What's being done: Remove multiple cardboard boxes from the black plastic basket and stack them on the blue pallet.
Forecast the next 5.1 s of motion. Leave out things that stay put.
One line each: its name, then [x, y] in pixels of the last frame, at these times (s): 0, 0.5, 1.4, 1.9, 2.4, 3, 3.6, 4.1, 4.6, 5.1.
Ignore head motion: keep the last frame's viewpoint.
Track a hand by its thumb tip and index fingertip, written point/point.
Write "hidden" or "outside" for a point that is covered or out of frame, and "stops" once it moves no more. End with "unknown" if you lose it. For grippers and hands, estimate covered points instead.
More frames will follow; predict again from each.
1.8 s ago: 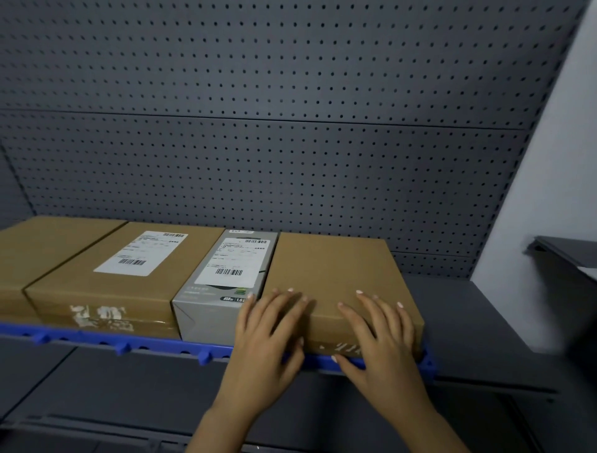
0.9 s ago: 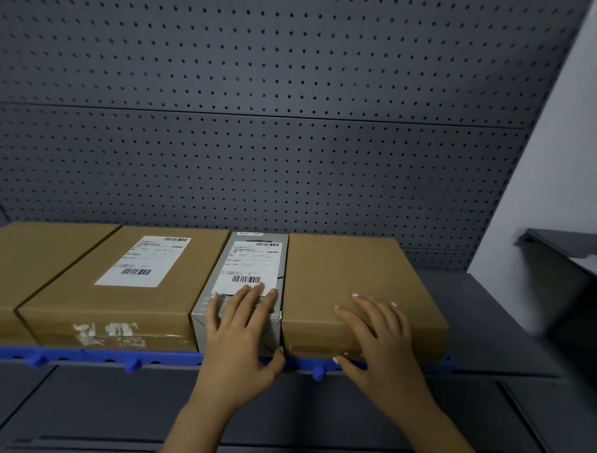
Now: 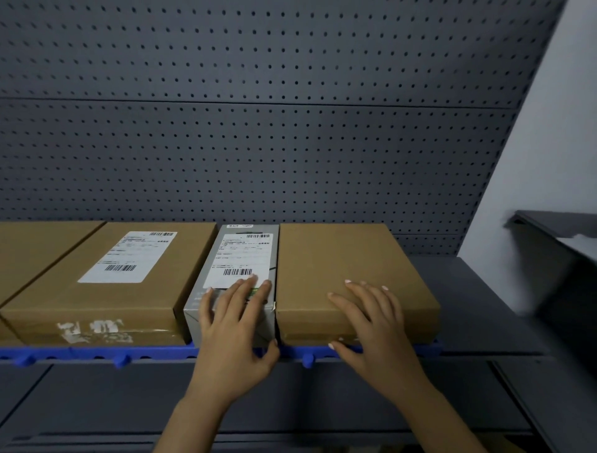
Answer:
plain brown cardboard box: [349, 276] [355, 262] stops
brown box with torn white sticker: [33, 262] [33, 262] [33, 262] [33, 262] [33, 262] [23, 276] [21, 278] outside outside outside
left hand: [276, 347]/[269, 285] [203, 310]/[189, 268] [191, 319]/[185, 278] [153, 318]/[157, 276] [3, 321]/[9, 278] outside [4, 344]/[10, 282] outside [0, 332]/[4, 275] outside/[3, 279]
right hand: [330, 344]/[331, 295] [265, 331]/[265, 282] [229, 337]/[228, 288] [192, 334]/[189, 283] [81, 330]/[70, 276] [20, 339]/[20, 280] [39, 352]/[40, 291] [38, 346]/[39, 288] [30, 339]/[30, 284] [33, 344]/[38, 290]

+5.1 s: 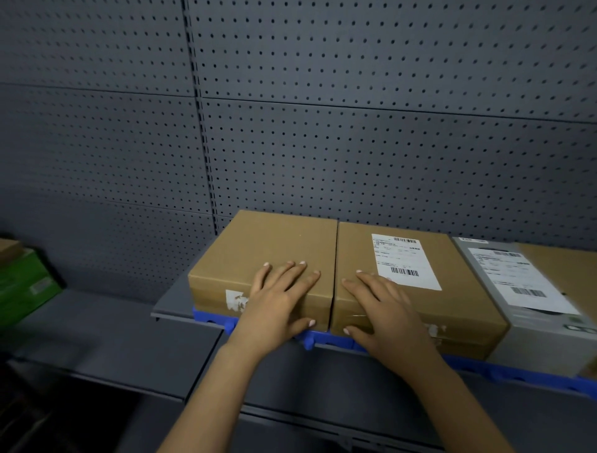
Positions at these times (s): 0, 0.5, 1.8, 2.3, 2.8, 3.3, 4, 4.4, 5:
brown box with torn white sticker: [272, 263] [240, 302] stops
left hand: [313, 320]/[317, 269] [174, 400]/[154, 352] unknown
right hand: [344, 332]/[344, 282] [202, 378]/[192, 326] unknown

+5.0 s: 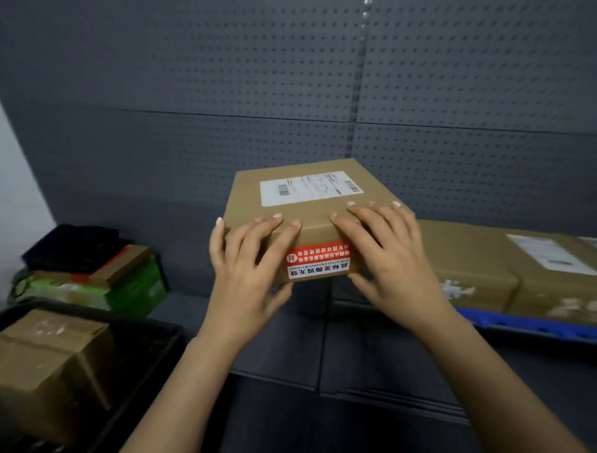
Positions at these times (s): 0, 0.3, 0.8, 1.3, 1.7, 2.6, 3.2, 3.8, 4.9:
brown box with red sticker: [308, 213] [426, 201] [455, 220] [447, 224] [450, 221] [452, 223] [455, 226] [455, 226] [458, 221]
left hand: [290, 282]/[290, 221] [403, 259]/[419, 206] [431, 266]/[448, 217] [424, 273]/[437, 224] [424, 264]/[437, 217] [423, 266]/[435, 222] [383, 307]/[377, 264] [351, 307]/[342, 263] [423, 260]/[411, 214]
right hand: [350, 268]/[339, 213] [461, 258]/[462, 205] [481, 277]/[483, 222] [468, 285]/[471, 227] [473, 274]/[473, 224] [470, 271]/[473, 225] [426, 288]/[422, 258] [372, 300]/[366, 266] [474, 270]/[480, 225]

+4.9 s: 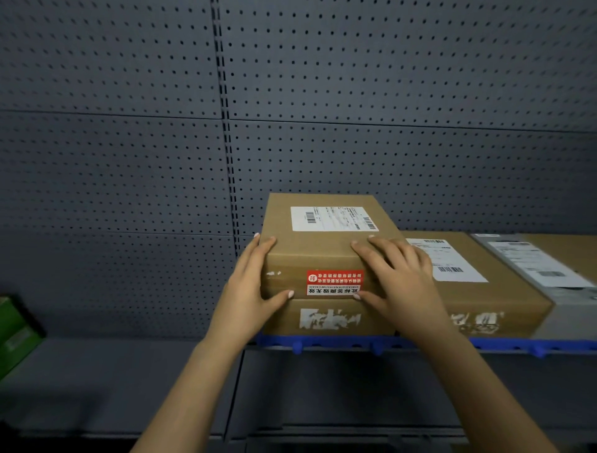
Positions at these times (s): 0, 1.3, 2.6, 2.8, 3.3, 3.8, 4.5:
brown box with red sticker: [330, 240] [350, 251] stops
left hand: [293, 293]/[275, 235] outside outside outside outside outside outside
right hand: [356, 296]/[358, 242] outside outside outside outside outside outside

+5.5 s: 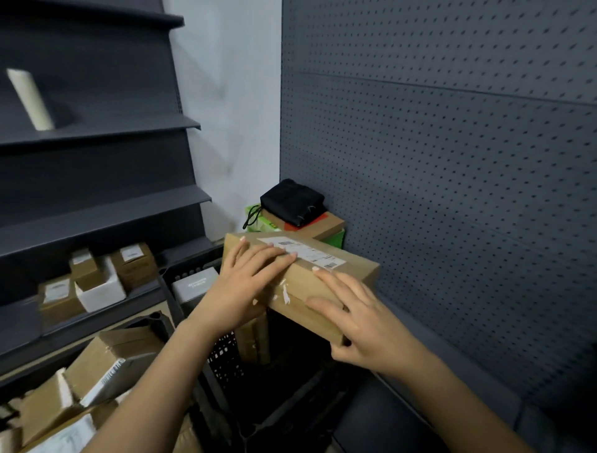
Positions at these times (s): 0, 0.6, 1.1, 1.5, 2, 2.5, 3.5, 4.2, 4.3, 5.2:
brown box with label and white scuffs: [300, 278] [506, 253] outside hidden hidden hidden hidden hidden hidden hidden
left hand: [264, 310]/[292, 251] [443, 312]/[505, 256] outside unknown
right hand: [334, 345]/[308, 296] [551, 366]/[562, 283] outside unknown

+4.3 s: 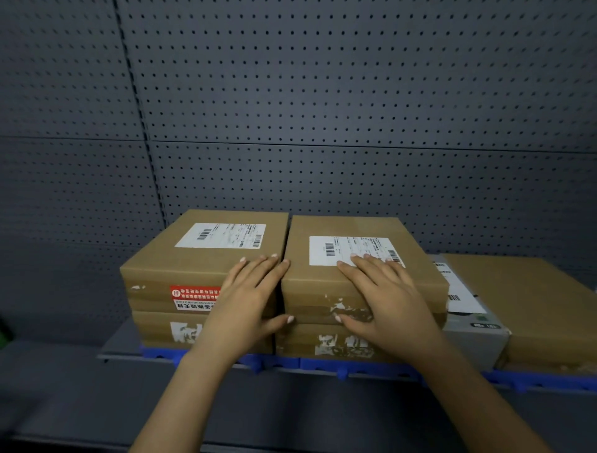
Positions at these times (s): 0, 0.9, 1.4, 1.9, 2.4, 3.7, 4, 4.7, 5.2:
brown box with label and white scuffs: [359, 265] [356, 265] [356, 264] [381, 266] [397, 263] [370, 263] [354, 262] [352, 262] [357, 264]
left hand: [293, 321]/[286, 263] [296, 310]/[289, 260] [294, 311]/[290, 260] [333, 318]/[328, 272] [371, 316]/[394, 273] [344, 297]/[340, 257] [329, 298]/[320, 256] [285, 318]/[270, 257] [292, 321]/[278, 253]
right hand: [336, 315]/[341, 263] [332, 312]/[338, 261] [335, 314]/[339, 261] [362, 324]/[361, 268] [379, 338]/[391, 277] [407, 306]/[412, 259] [393, 307]/[398, 260] [332, 308]/[329, 260] [339, 304]/[334, 265]

